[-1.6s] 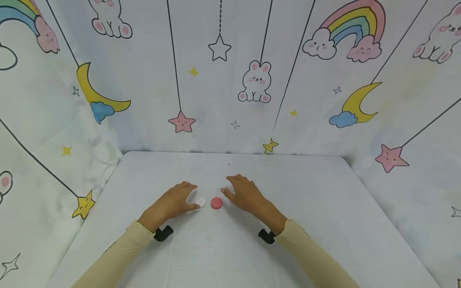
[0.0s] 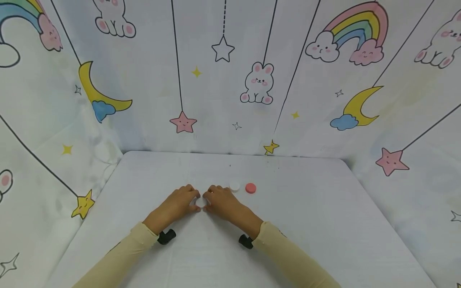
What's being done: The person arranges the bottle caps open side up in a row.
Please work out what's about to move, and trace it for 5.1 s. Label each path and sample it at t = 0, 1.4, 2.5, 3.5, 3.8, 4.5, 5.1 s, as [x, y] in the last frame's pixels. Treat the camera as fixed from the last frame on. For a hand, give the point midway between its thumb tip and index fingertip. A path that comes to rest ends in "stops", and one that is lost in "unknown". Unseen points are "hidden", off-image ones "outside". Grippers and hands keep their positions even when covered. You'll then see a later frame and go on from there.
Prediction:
left hand: [200, 206] [198, 202] [199, 198] [196, 202] [196, 204] [195, 204] [208, 200]
right hand: [204, 205] [204, 199] [199, 194] [201, 200] [201, 201] [200, 201] [212, 196]

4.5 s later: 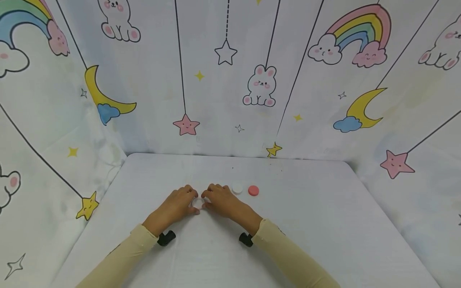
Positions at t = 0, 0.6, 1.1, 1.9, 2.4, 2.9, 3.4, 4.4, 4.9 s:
pink bottle cap: hidden [220, 207] [220, 207] [220, 206] [220, 206] [220, 206] [220, 200] stops
left hand: [198, 206] [211, 202] [219, 205] [219, 209] [218, 209] [218, 208] [219, 204] stops
right hand: [203, 203] [215, 198] [223, 202] [224, 207] [223, 209] [223, 208] [223, 203] [223, 196] [225, 202]

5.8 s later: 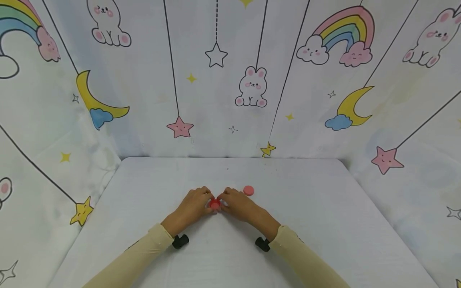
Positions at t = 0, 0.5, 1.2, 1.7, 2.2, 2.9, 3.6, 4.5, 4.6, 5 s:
left hand: [215, 207] [216, 208] [221, 199] [229, 193] [231, 191] [232, 192] [232, 192] [231, 194] [233, 195] [235, 197]
right hand: [219, 206] [220, 207] [227, 196] [234, 191] [235, 191] [236, 192] [235, 192] [235, 194] [236, 195] [236, 199]

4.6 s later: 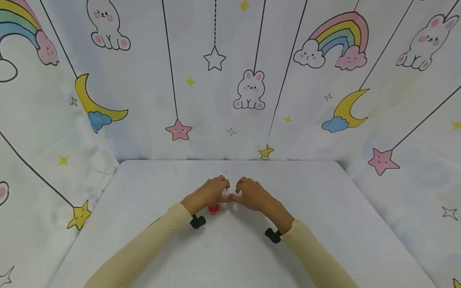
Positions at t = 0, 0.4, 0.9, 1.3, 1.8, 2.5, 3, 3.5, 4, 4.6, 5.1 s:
white bottle cap: [233, 190] [233, 192] [233, 197] [233, 201] [233, 204] stops
left hand: [231, 197] [234, 199] [233, 204] [233, 205] [234, 206] [233, 208] [234, 208] [239, 200] [245, 194] stops
right hand: [235, 197] [235, 201] [235, 199] [237, 204] [237, 207] [236, 208] [237, 207] [244, 200] [251, 195] stops

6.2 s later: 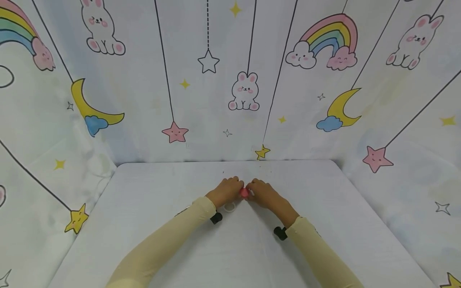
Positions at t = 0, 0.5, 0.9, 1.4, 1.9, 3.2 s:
pink bottle cap: [244, 193] [246, 193] [247, 193] [246, 194] [246, 198] [245, 206]
left hand: [243, 194] [244, 197] [248, 198] [248, 199] [247, 201] [247, 209]
right hand: [248, 196] [250, 198] [250, 197] [250, 197] [250, 196] [250, 207]

